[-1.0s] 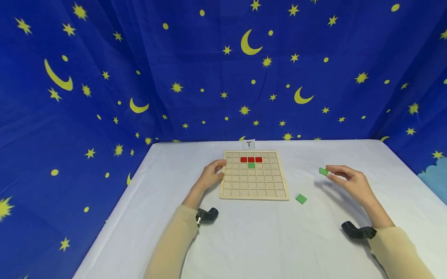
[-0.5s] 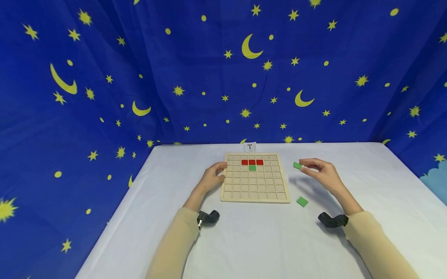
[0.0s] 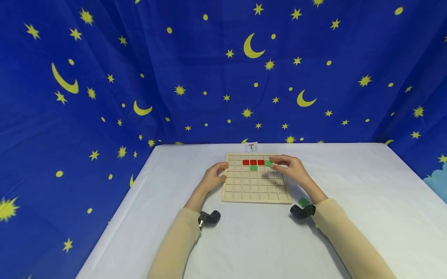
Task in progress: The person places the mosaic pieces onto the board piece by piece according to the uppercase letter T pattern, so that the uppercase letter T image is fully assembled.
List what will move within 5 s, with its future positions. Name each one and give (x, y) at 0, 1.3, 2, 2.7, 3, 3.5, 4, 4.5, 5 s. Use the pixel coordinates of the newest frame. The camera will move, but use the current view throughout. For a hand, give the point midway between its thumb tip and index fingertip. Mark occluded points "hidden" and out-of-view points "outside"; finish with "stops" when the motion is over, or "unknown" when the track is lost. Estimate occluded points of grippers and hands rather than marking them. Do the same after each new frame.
green square mosaic tile: (268, 164) (254, 174) stops
right hand: (270, 163) (255, 174) (254, 174) (254, 173) (256, 167) (268, 164) (303, 174) (306, 193) (300, 201)

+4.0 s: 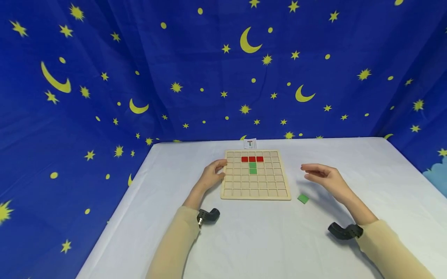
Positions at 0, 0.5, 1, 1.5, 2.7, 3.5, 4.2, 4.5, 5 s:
green square mosaic tile: (303, 198) (303, 198) (303, 198) (305, 199) (306, 199) (313, 174) (266, 167) (256, 166) (254, 172)
right hand: (302, 171) (305, 190) (299, 198) (300, 198) (307, 199) (314, 174) (267, 166) (256, 166) (254, 171)

